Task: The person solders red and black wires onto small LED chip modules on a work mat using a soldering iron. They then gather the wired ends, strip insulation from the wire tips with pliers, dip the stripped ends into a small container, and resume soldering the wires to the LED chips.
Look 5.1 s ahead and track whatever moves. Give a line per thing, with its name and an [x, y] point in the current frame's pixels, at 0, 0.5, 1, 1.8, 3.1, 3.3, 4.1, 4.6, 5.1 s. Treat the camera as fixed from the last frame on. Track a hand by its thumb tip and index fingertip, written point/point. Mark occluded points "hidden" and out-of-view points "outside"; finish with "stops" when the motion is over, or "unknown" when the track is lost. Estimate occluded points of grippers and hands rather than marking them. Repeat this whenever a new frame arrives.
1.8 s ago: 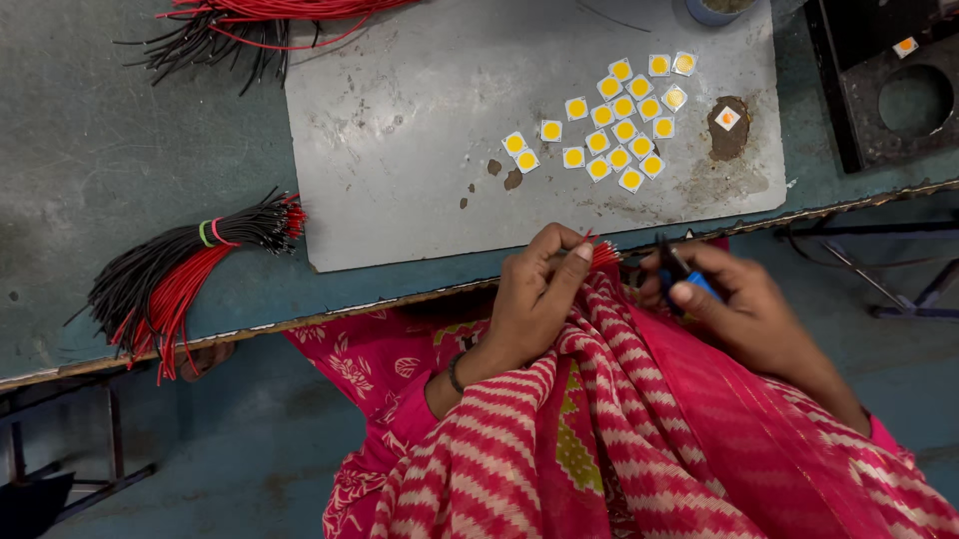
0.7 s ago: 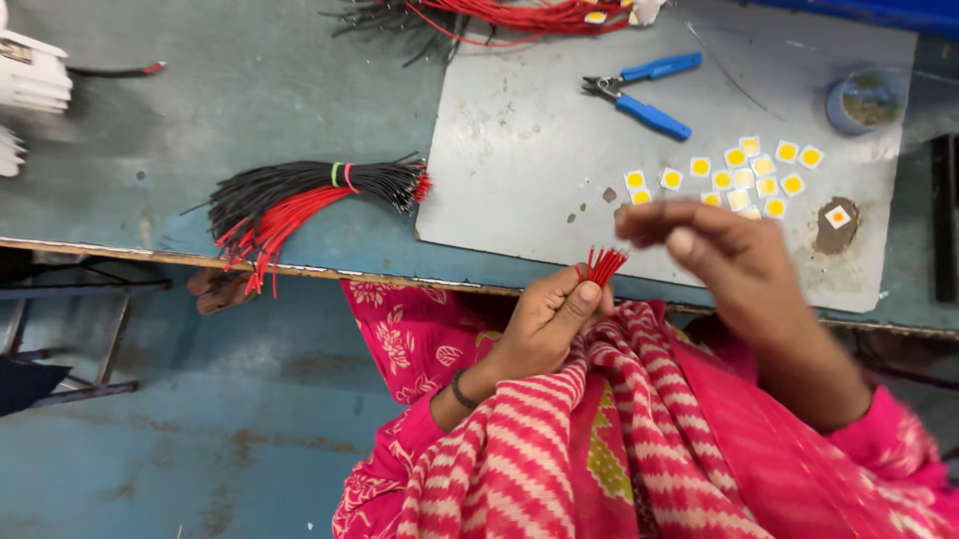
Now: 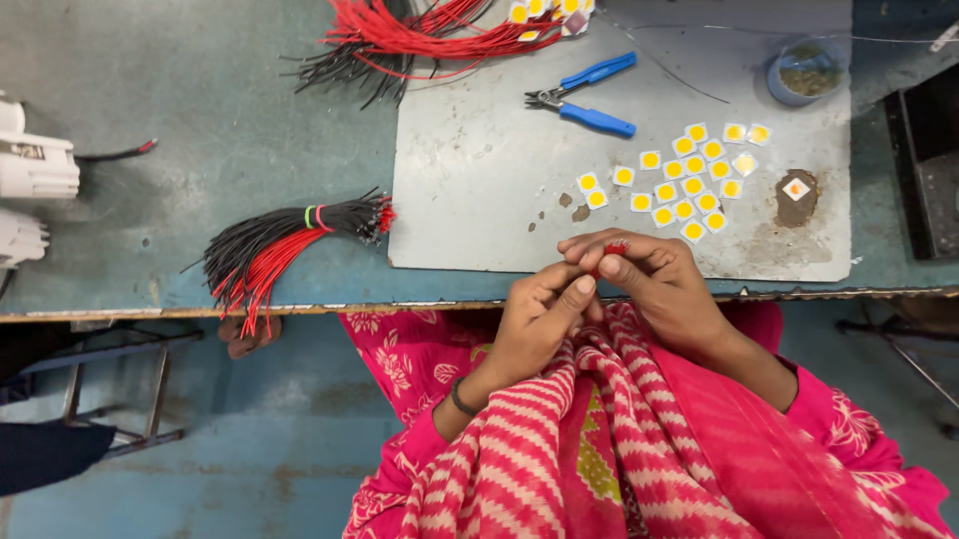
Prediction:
left hand: [583, 286]/[596, 298] [600, 277]/[606, 277] [602, 276]/[614, 268] [603, 279]/[607, 286] [592, 274]/[612, 276] [592, 277]/[614, 288] [591, 272]/[611, 262] stops
right hand: [604, 263]/[583, 269] [611, 262]/[611, 220] [611, 257]/[606, 234] [609, 255]/[600, 236] [614, 268]/[599, 256] [612, 272]/[591, 262] [613, 262]/[604, 260] stops

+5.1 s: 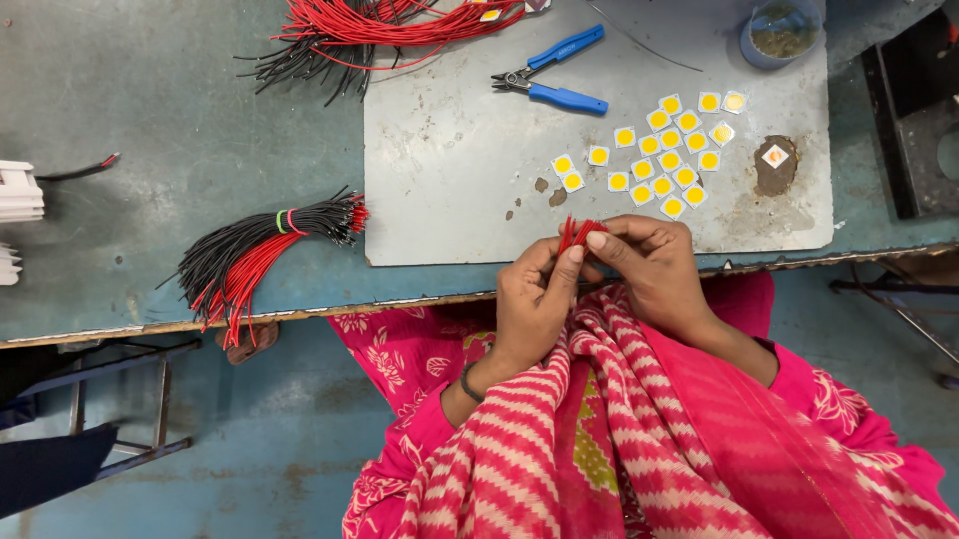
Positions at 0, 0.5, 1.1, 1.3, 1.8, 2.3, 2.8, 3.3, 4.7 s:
bunch of red wires: [575, 240] [575, 239] [584, 248] [582, 251] [585, 252] [574, 262] [576, 274] [586, 269] [625, 303]
small round blue container: [781, 34] [781, 34] [781, 34] [781, 34] [781, 34] [781, 34] [764, 58] [752, 74] [678, 273]
left hand: [575, 252]/[588, 247] [575, 252]/[591, 252] [584, 263]/[590, 252] [583, 268]/[584, 269] [583, 271]/[589, 276] [572, 271]/[585, 278] [572, 282]/[587, 286] [579, 276]/[591, 287] [611, 295]/[585, 325]
right hand: [594, 239]/[581, 237] [586, 238]/[565, 232] [595, 249]/[571, 247] [592, 250]/[571, 249] [593, 251]/[568, 250] [783, 129]/[812, 85] unknown

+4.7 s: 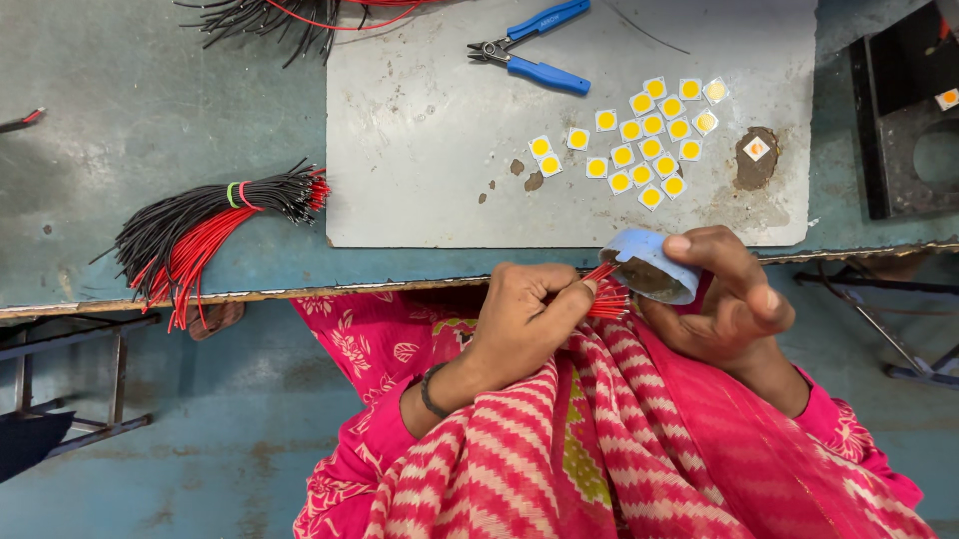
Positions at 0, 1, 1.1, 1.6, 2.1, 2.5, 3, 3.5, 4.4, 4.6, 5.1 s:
bunch of red wires: [598, 292] [598, 288] [599, 285] [587, 286] [586, 285] [580, 289] [578, 290] [579, 286] [573, 282] stops
small round blue container: [650, 266] [672, 239] [673, 237] [669, 239] [661, 249] [642, 265] [631, 274] [660, 243] [625, 264] [636, 258] [656, 243]
left hand: [584, 283]/[556, 313] [587, 280]/[577, 295] [585, 278]/[581, 280] [577, 283]/[564, 284] [577, 281]/[568, 281] [575, 285]/[556, 291] [573, 288]/[553, 293] [574, 284]/[560, 289] [576, 277]/[565, 251] [576, 279]/[564, 254] [578, 274]/[571, 259]
right hand: [627, 280]/[756, 295] [648, 261]/[772, 262] [649, 259]/[775, 258] [640, 264]/[769, 257] [633, 270]/[760, 268] [622, 279]/[747, 294] [617, 280]/[737, 301] [644, 262]/[787, 248] [617, 289]/[754, 273] [624, 283]/[763, 266] [638, 265]/[792, 242]

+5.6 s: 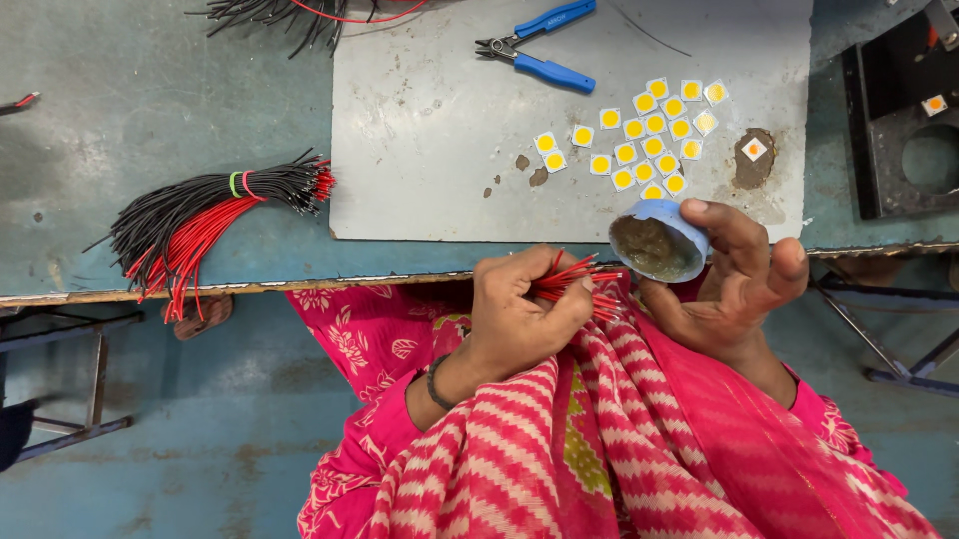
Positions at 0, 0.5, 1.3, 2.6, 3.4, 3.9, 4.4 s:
bunch of red wires: [572, 283] [569, 282] [571, 279] [575, 271] [578, 273] [576, 271] [578, 260]
small round blue container: [659, 241] [647, 255] [658, 245] [634, 255] [635, 253] [635, 251] [649, 236]
left hand: [585, 280]/[575, 278] [576, 282]/[554, 286] [577, 278]/[565, 281] [587, 272]/[565, 284] [591, 276]/[567, 288] [586, 275]/[566, 287] [598, 268]/[590, 263]
right hand: [638, 270]/[788, 246] [623, 278]/[764, 283] [635, 268]/[783, 265] [610, 281]/[742, 275] [613, 277]/[755, 275] [620, 276]/[760, 270] [631, 264]/[781, 242]

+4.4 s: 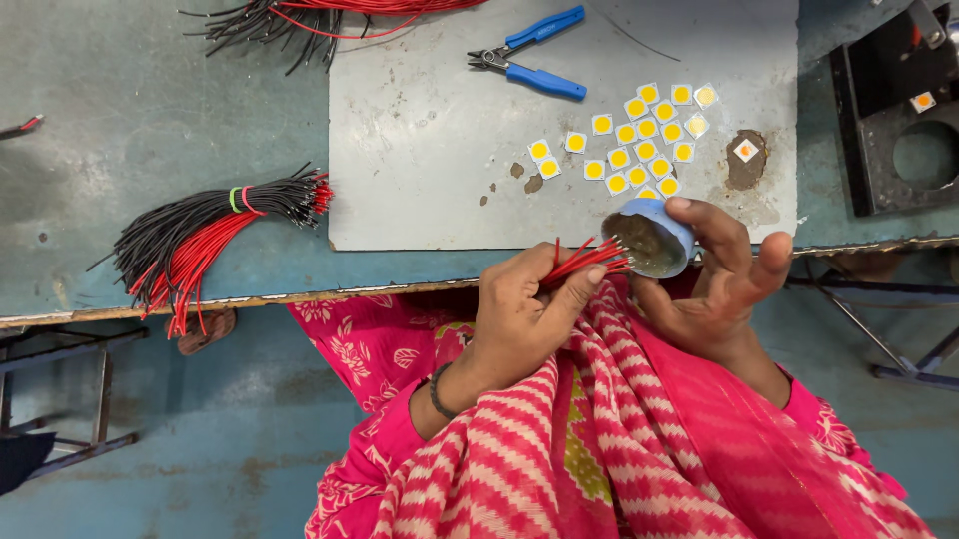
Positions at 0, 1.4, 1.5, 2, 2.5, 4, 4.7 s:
bunch of red wires: [577, 264] [542, 274] [543, 276] [547, 282] [550, 282] [562, 278] [563, 278]
small round blue container: [647, 238] [620, 246] [619, 248] [611, 256] [618, 247] [620, 253] [617, 258]
left hand: [598, 271]/[589, 266] [551, 283]/[553, 284] [552, 285]/[546, 290] [559, 290]/[545, 298] [557, 292]/[541, 298] [577, 289]/[559, 291] [576, 290]/[559, 292]
right hand: [630, 267]/[779, 239] [595, 274]/[718, 253] [593, 278]/[715, 260] [589, 283]/[701, 276] [601, 267]/[715, 259] [608, 272]/[727, 266] [607, 279]/[725, 271]

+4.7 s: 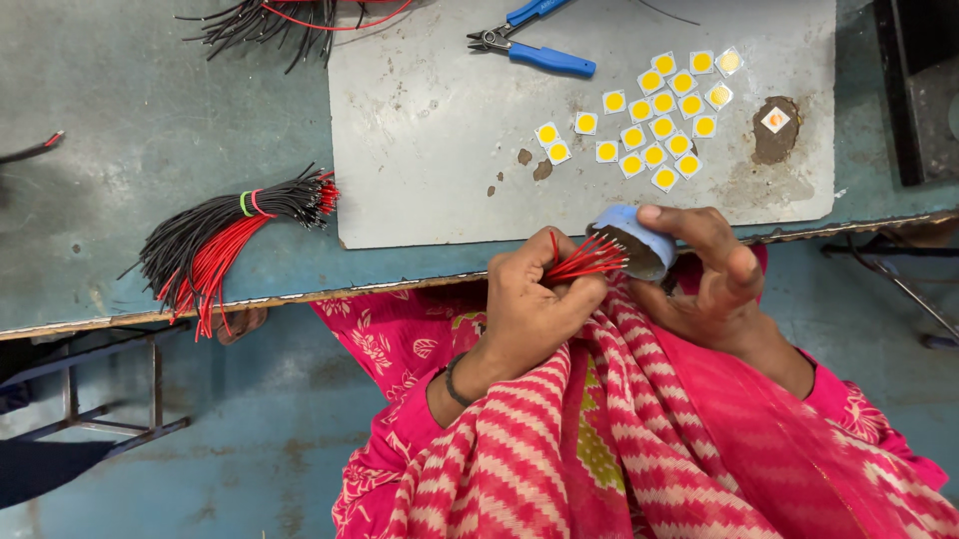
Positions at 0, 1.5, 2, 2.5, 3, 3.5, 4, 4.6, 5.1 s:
bunch of red wires: [577, 262] [498, 258] [406, 203] [421, 198] [434, 188] [452, 189] [461, 188] stops
small round blue container: [631, 243] [714, 150] [722, 92] [730, 29] outside hidden hidden hidden hidden
square yellow LED chip: [557, 151] [557, 151] [557, 151] [557, 151] [557, 151] [581, 191] stops
left hand: [591, 274]/[574, 277] [508, 261]/[507, 262] [478, 172]/[465, 172] [498, 176]/[491, 171] [522, 191]/[513, 174] [536, 212]/[539, 186] [550, 219]/[546, 207] [543, 213]/[543, 200] [543, 222]/[535, 212]
right hand: [623, 260]/[745, 252] [699, 194]/[874, 110] unknown

